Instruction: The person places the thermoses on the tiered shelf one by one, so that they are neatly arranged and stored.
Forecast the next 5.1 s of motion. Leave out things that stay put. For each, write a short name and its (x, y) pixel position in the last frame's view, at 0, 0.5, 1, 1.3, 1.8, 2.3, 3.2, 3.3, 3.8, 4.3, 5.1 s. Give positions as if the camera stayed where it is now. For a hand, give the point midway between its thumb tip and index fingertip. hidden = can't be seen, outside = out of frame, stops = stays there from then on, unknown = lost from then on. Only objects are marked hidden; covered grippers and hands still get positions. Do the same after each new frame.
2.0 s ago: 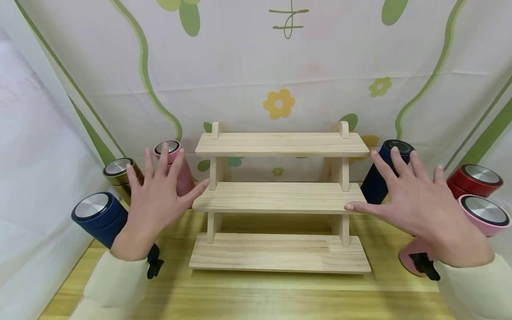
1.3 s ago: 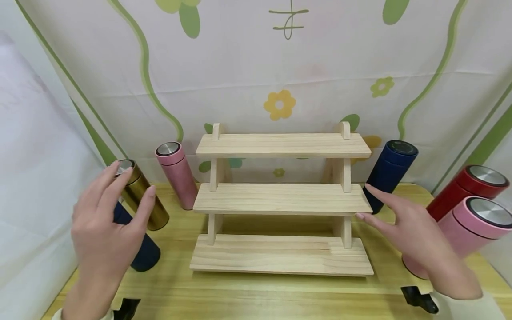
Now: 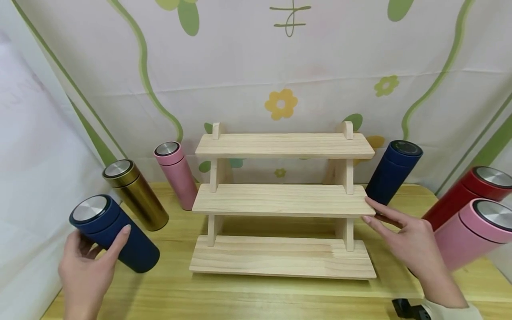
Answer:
navy blue thermos with silver top: (118, 236) (119, 236) (115, 239) (114, 240) (114, 241) (115, 240) (116, 240) (117, 239) (126, 227) (135, 214) (163, 197)
left hand: (109, 224) (116, 242) (118, 245) (117, 247) (119, 245) (119, 243) (119, 242) (120, 240) (128, 228) (139, 214) (166, 198)

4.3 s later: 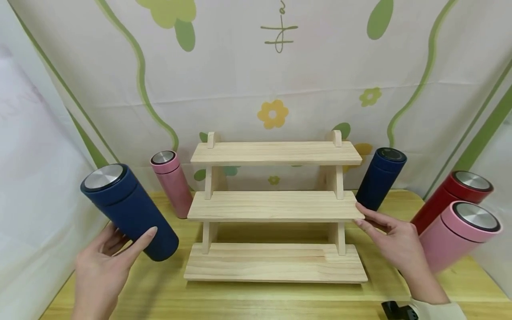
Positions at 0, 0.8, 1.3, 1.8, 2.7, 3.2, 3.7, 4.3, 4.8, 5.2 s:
navy blue thermos with silver top: (134, 215) (161, 196) (168, 192) (187, 182) (237, 161) (256, 156) (275, 144) (291, 132) (308, 118) (320, 109)
left hand: (134, 221) (162, 204) (169, 200) (189, 187) (239, 171) (257, 164) (277, 151) (295, 140) (310, 124) (321, 116)

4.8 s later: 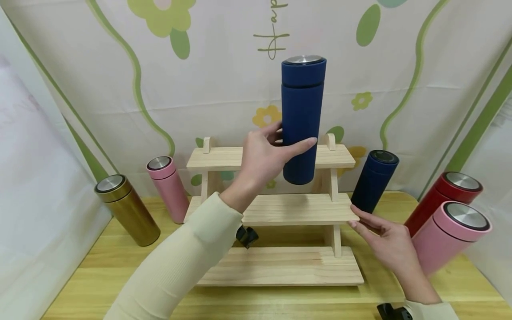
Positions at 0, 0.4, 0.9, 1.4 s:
navy blue thermos with silver top: (301, 122) (312, 113) (316, 112) (323, 108)
left hand: (302, 128) (313, 119) (319, 117) (323, 113)

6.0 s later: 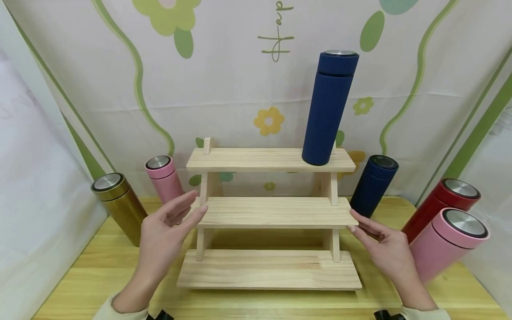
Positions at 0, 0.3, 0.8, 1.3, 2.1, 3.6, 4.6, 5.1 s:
left hand: (199, 200) (180, 209) (166, 222) (150, 228) (114, 229) (126, 213) (124, 214) (128, 219)

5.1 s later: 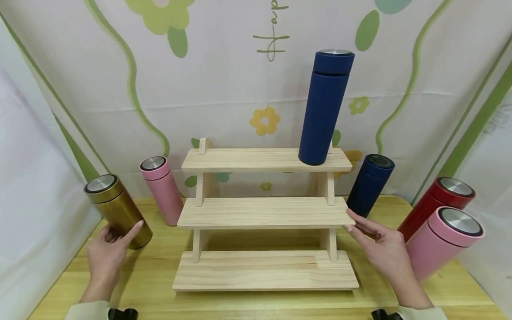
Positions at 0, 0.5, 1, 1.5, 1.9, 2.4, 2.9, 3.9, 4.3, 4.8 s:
gold thermos: (122, 213) (121, 213) (122, 213) (121, 213) (122, 212) (120, 209) (123, 209) (130, 207) (135, 205) (140, 202)
left hand: (122, 222) (122, 216) (125, 218) (124, 218) (123, 217) (122, 215) (130, 218) (139, 217) (145, 215) (149, 213)

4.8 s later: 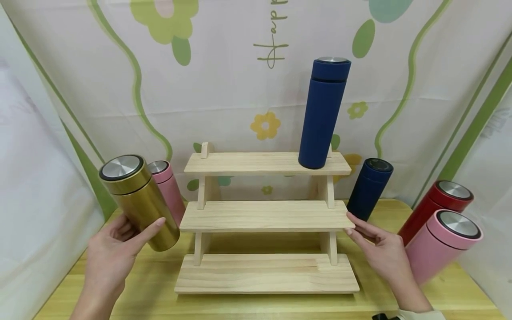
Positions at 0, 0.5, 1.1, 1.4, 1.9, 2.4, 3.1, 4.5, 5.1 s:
gold thermos: (143, 204) (145, 197) (148, 189) (149, 185) (150, 178) (152, 174) (164, 167) (195, 152) (204, 140)
left hand: (152, 216) (153, 211) (154, 202) (156, 197) (157, 190) (160, 186) (171, 178) (204, 164) (213, 149)

